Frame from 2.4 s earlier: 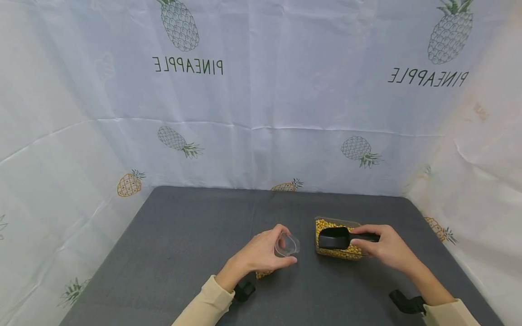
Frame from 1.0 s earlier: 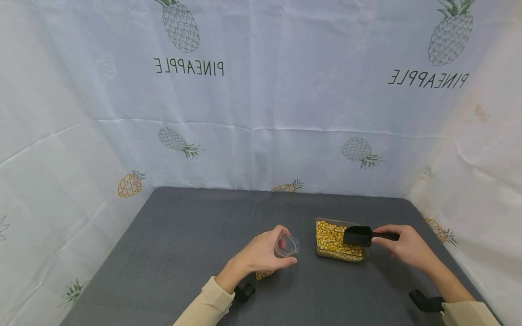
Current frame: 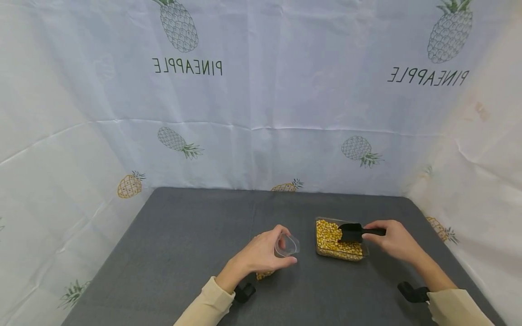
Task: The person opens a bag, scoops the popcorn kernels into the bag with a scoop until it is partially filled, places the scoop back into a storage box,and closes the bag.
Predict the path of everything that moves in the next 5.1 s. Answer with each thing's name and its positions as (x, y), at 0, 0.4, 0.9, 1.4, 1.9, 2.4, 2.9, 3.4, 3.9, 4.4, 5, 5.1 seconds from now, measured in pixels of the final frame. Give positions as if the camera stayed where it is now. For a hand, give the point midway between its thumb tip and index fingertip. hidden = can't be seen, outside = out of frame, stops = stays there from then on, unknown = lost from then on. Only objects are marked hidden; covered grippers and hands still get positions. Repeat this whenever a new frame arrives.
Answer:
black plastic scoop: (355, 233) (350, 233) (346, 233) (347, 234) (351, 233) (354, 233) (354, 233) (353, 232) (346, 231) (336, 231) (326, 233) (324, 233)
right hand: (365, 236) (359, 236) (353, 237) (356, 237) (361, 237) (366, 236) (369, 237) (367, 237) (361, 235) (350, 234) (341, 236) (340, 236)

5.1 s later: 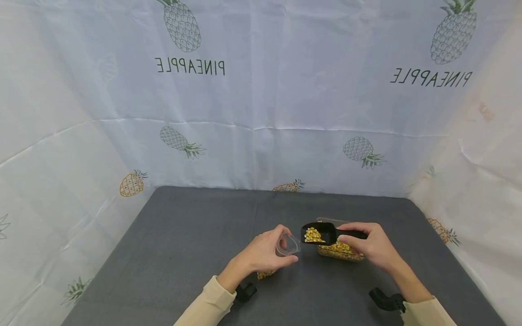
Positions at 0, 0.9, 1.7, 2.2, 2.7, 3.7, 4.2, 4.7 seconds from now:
black plastic scoop: (325, 234) (308, 237) (303, 239) (301, 239) (301, 239) (320, 239) (332, 239) (348, 238)
right hand: (342, 237) (324, 238) (315, 241) (312, 242) (314, 243) (334, 241) (348, 240) (363, 240)

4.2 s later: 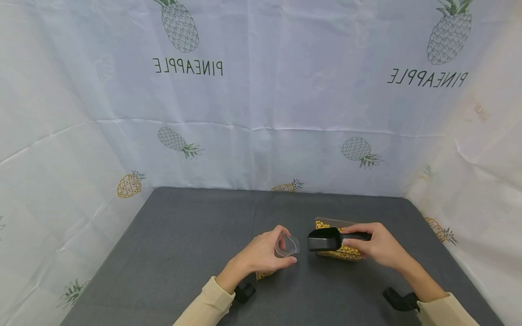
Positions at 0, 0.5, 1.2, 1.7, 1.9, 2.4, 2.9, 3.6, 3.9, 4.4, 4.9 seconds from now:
black plastic scoop: (330, 239) (346, 237) (360, 239) (357, 242) (354, 242) (349, 240) (343, 239) (341, 240) (341, 240) (345, 237) (346, 236)
right hand: (346, 240) (361, 239) (375, 242) (371, 243) (367, 245) (361, 243) (354, 242) (351, 244) (352, 243) (355, 241) (361, 242)

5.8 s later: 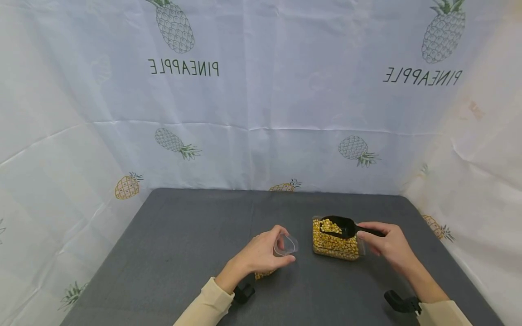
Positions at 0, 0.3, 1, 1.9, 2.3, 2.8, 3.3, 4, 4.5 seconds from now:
black plastic scoop: (344, 227) (340, 226) (332, 226) (318, 230) (311, 235) (306, 237) (302, 238) (298, 239) (297, 239)
right hand: (361, 232) (358, 230) (349, 229) (334, 233) (327, 236) (321, 237) (316, 239) (309, 242) (308, 242)

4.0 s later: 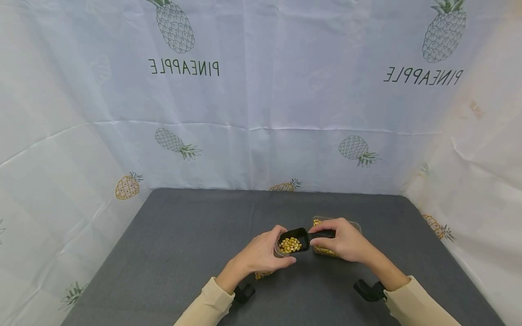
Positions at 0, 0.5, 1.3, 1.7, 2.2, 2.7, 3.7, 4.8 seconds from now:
black plastic scoop: (299, 239) (297, 239) (308, 239) (315, 240) (328, 238) (343, 238) (355, 236) (342, 231)
right hand: (310, 242) (308, 242) (321, 240) (330, 240) (342, 240) (358, 241) (369, 239) (352, 234)

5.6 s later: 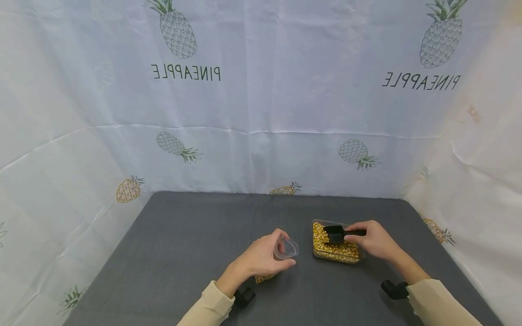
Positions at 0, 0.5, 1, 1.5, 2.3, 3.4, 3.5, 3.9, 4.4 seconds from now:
black plastic scoop: (338, 235) (336, 234) (339, 234) (344, 234) (346, 233) (331, 230) (328, 231) (319, 233) (311, 239)
right hand: (346, 237) (343, 237) (349, 237) (357, 238) (361, 237) (347, 233) (345, 233) (335, 235) (325, 240)

